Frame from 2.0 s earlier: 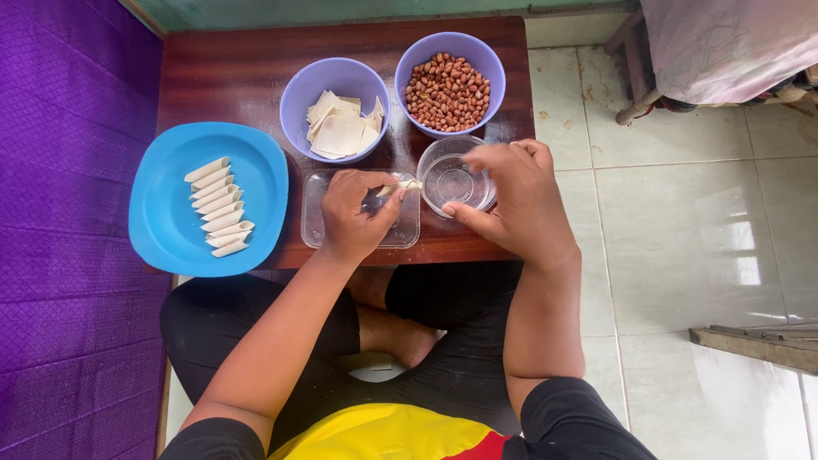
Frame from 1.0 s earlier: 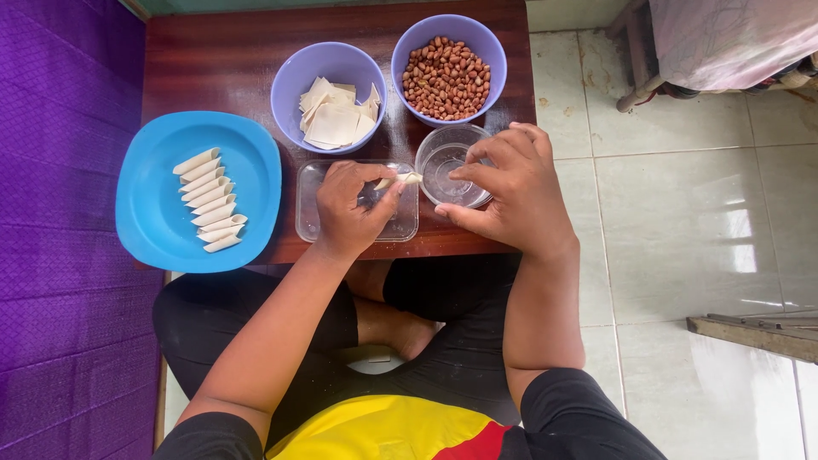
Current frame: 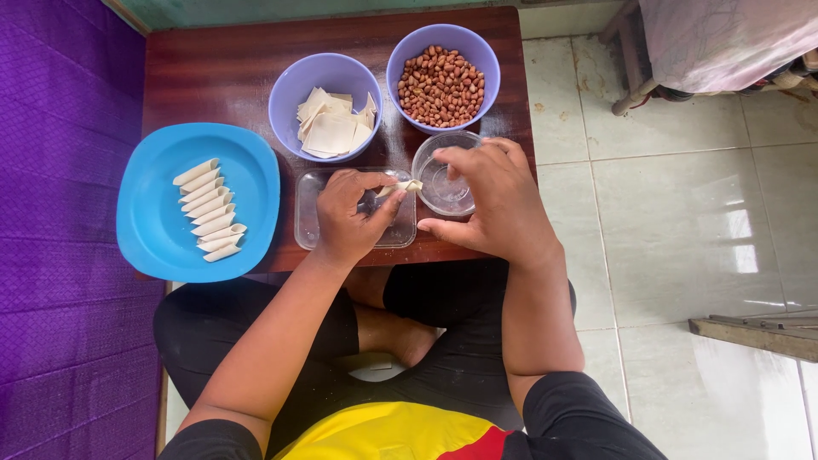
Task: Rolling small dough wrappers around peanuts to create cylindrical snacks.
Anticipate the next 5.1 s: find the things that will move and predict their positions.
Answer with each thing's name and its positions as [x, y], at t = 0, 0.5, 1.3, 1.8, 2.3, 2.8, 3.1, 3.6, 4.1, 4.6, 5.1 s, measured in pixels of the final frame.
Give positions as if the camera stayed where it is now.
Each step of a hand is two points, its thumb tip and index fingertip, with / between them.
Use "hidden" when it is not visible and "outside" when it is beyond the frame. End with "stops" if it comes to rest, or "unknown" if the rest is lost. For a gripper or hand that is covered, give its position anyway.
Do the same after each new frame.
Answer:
left hand: [404, 190]/[392, 183] [404, 190]/[392, 183] [404, 191]/[391, 183] [403, 190]/[392, 184] [403, 190]/[392, 183] [402, 189]/[392, 185] [402, 190]/[392, 184] [402, 190]/[390, 184] [401, 189]/[391, 183] [394, 191]/[384, 177] [399, 206]/[391, 188]
right hand: [422, 224]/[435, 149] [422, 218]/[436, 183] [428, 214]/[438, 163] [427, 214]/[435, 170] [429, 214]/[445, 156] [423, 217]/[447, 196] [427, 220]/[453, 171] [426, 216]/[452, 162] [427, 207]/[437, 182] [410, 201]/[414, 173] [400, 200]/[395, 187]

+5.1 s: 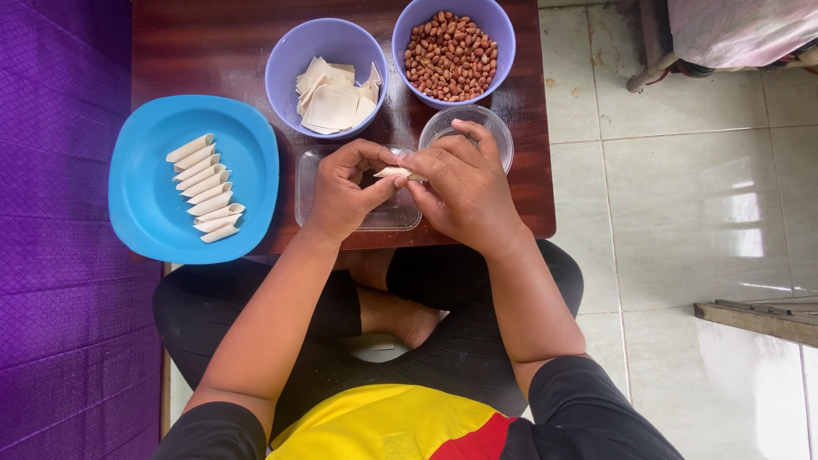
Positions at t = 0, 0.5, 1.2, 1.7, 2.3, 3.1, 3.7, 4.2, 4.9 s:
left hand: [404, 182]/[396, 163] [402, 185]/[393, 156] [398, 175]/[384, 152] stops
right hand: [406, 176]/[401, 162] [405, 176]/[404, 158] [402, 187]/[399, 171] [402, 185]/[399, 167] [396, 193]/[404, 149] [389, 209]/[396, 158] [391, 197]/[397, 161] [391, 197]/[402, 165] [395, 203]/[403, 163]

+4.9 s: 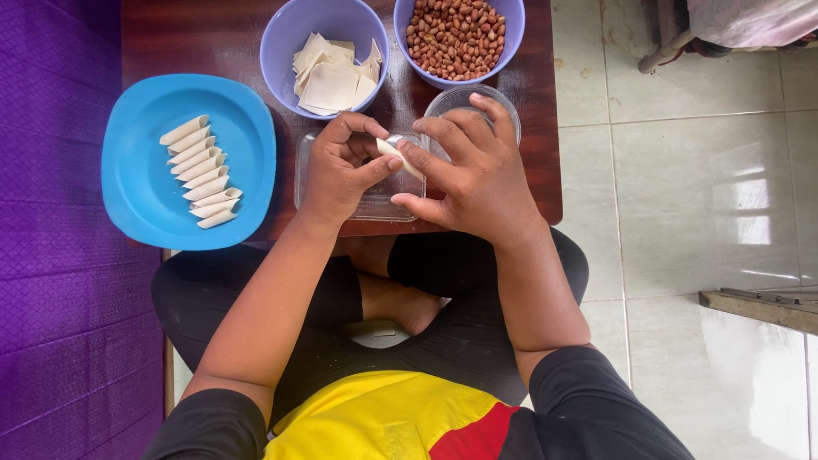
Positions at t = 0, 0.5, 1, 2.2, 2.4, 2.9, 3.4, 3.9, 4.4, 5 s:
left hand: [399, 160]/[380, 135] [401, 162]/[382, 136] [406, 166]/[388, 138] [408, 171]/[399, 157] [411, 172]/[402, 156] [409, 170]/[401, 155] stops
right hand: [397, 191]/[406, 149] [402, 182]/[407, 145] [409, 163]/[410, 159] [413, 160]/[419, 157] [413, 160]/[419, 156] [417, 155]/[419, 158] [417, 156]/[418, 151] [415, 160]/[416, 151] [416, 160]/[417, 150] [410, 162]/[416, 150]

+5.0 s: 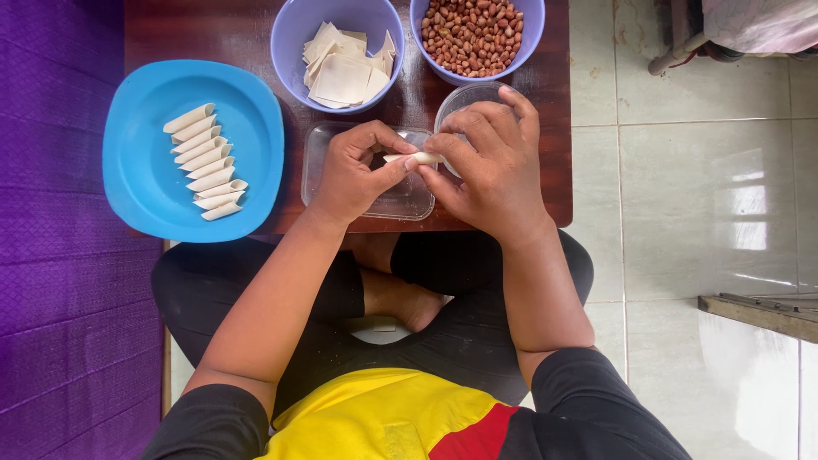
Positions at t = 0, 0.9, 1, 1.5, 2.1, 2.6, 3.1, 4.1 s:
left hand: [416, 163]/[410, 153] [423, 176]/[418, 163] [423, 176]/[418, 163] [426, 175]/[423, 161] [427, 175]/[422, 163] [428, 177]/[422, 142] stops

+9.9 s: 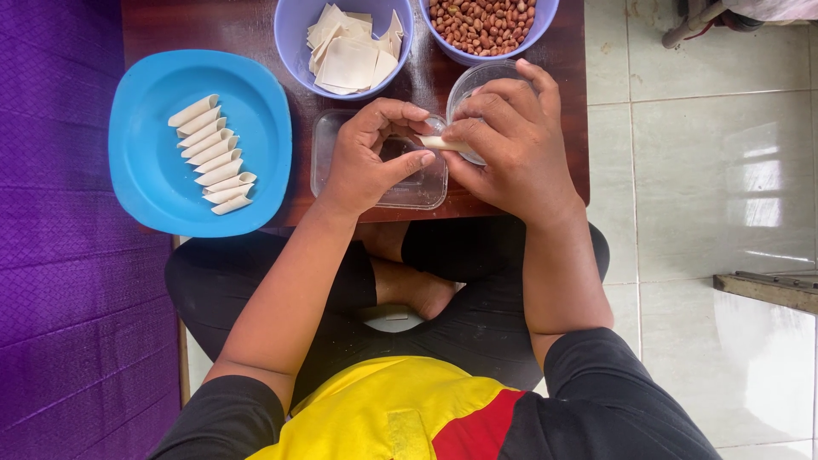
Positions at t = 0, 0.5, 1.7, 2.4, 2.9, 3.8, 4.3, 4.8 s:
rolled dough wrapper: [444, 143] [444, 144] [428, 145] stops
right hand: [444, 145]/[451, 138] [445, 148]/[450, 139] [443, 150]/[444, 137] [444, 154]/[447, 137] [447, 152]/[448, 138] [452, 151]/[456, 143] [453, 150]/[455, 147] [456, 150]/[462, 152]

